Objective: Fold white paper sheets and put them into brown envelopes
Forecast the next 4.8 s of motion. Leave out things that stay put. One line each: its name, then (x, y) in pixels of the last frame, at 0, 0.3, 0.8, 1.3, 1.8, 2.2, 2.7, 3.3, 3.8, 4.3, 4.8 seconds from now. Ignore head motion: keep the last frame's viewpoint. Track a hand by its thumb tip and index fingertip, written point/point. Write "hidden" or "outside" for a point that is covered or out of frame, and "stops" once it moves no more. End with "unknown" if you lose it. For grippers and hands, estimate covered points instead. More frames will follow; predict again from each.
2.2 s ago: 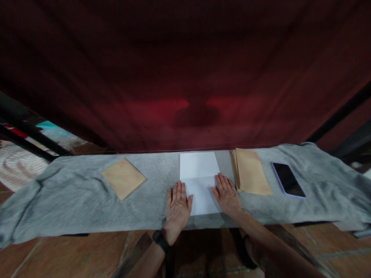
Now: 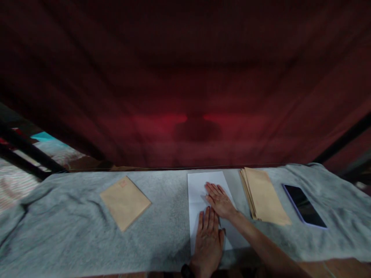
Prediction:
left hand: (221, 231)/(218, 212) (221, 231)/(218, 212) (222, 231)/(218, 212) (209, 220)/(207, 205) (200, 217)/(194, 201) (215, 228)/(211, 209) (216, 230)/(213, 213) (212, 229)/(209, 211) (203, 224)/(195, 208) (204, 223)/(196, 206) (224, 234)/(219, 214)
right hand: (207, 197)/(204, 186) (203, 183)/(202, 175) (209, 200)/(205, 189) (212, 213)/(209, 199) (219, 211)/(221, 197) (218, 217)/(216, 201) (216, 227)/(212, 210) (218, 227)/(215, 210) (223, 223)/(222, 205) (227, 216)/(229, 200) (218, 221)/(214, 206)

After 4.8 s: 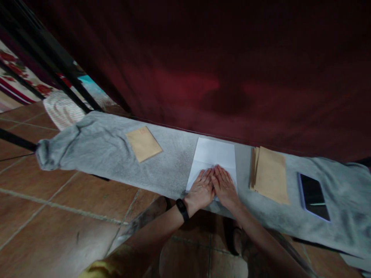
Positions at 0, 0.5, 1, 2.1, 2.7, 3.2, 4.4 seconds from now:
white paper sheet: (213, 168) (214, 167) (212, 167) (214, 177) (210, 176) stops
left hand: (216, 189)/(217, 175) (208, 179)/(206, 166) (195, 169)/(195, 159) (208, 166)/(208, 156) (206, 159)/(207, 150) (200, 155)/(198, 146) (206, 160)/(205, 151)
right hand: (214, 179)/(215, 168) (219, 177)/(222, 166) (220, 176)/(225, 166) (221, 159)/(218, 155) (211, 156)/(212, 150) (224, 156)/(229, 151) (211, 155)/(213, 148)

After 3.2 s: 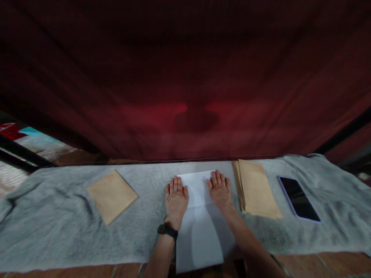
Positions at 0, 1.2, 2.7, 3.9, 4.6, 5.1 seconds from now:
white paper sheet: (202, 212) (200, 212) (204, 212) (200, 200) (202, 191) (201, 191)
left hand: (184, 188)/(180, 178) (191, 192)/(188, 181) (203, 246)/(204, 213) (190, 226)/(194, 226) (182, 207)/(182, 205) (180, 204)/(180, 196)
right hand: (209, 181)/(213, 173) (196, 184)/(197, 175) (223, 193)/(224, 187) (236, 220)/(219, 205) (223, 200)/(222, 205) (223, 196)/(222, 195)

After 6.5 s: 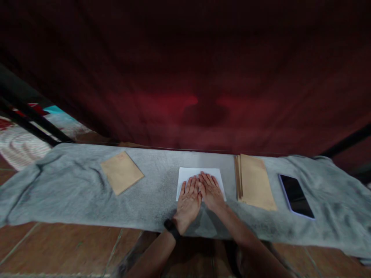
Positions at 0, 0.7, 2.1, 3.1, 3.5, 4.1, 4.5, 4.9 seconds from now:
left hand: (198, 194)/(199, 181) (201, 197)/(200, 184) (199, 181)/(200, 171) (202, 190)/(202, 180) (199, 201)/(200, 190) (199, 203)/(203, 192) stops
right hand: (200, 185)/(199, 176) (203, 186)/(200, 176) (197, 219)/(196, 200) (204, 195)/(202, 183) (204, 195)/(202, 183) (203, 196)/(201, 184) (205, 196)/(202, 184) (207, 197)/(206, 184)

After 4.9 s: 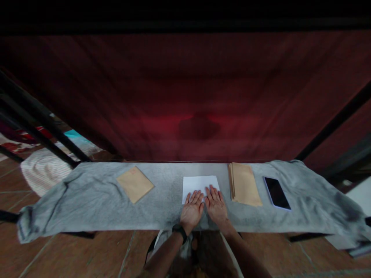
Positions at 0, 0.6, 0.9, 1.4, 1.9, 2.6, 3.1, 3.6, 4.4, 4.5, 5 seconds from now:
left hand: (202, 204)/(204, 196) (193, 209)/(191, 196) (192, 209)/(191, 197) (195, 204)/(194, 194) (201, 189)/(201, 181) (189, 195)/(186, 185) (189, 195)/(186, 185) (189, 195)/(186, 185) (201, 186)/(201, 178) (198, 186)/(197, 177) unknown
right hand: (208, 200)/(206, 189) (214, 201)/(215, 190) (195, 195)/(195, 186) (203, 189)/(204, 180) (205, 190)/(204, 181) (203, 189)/(203, 180) (199, 192)/(200, 182) (203, 208)/(202, 197) (205, 211)/(201, 201) stops

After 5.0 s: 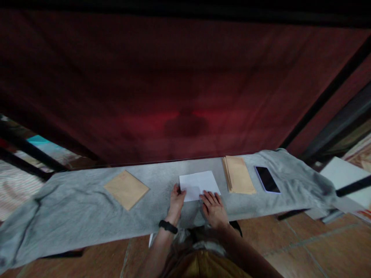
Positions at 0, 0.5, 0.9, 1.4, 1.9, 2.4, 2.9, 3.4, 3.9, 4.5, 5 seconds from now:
white paper sheet: (199, 185) (199, 172) (193, 191) (191, 192) (191, 191) (190, 192) (189, 192) (190, 191) stops
right hand: (205, 205)/(200, 196) (206, 184)/(200, 181) (201, 202)/(193, 209) (199, 200)/(196, 191) (186, 190)/(184, 182) (201, 192)/(202, 182) (200, 192)/(202, 182) (202, 193)/(203, 183) (203, 195)/(204, 184) (188, 192)/(186, 184) (202, 195)/(203, 185)

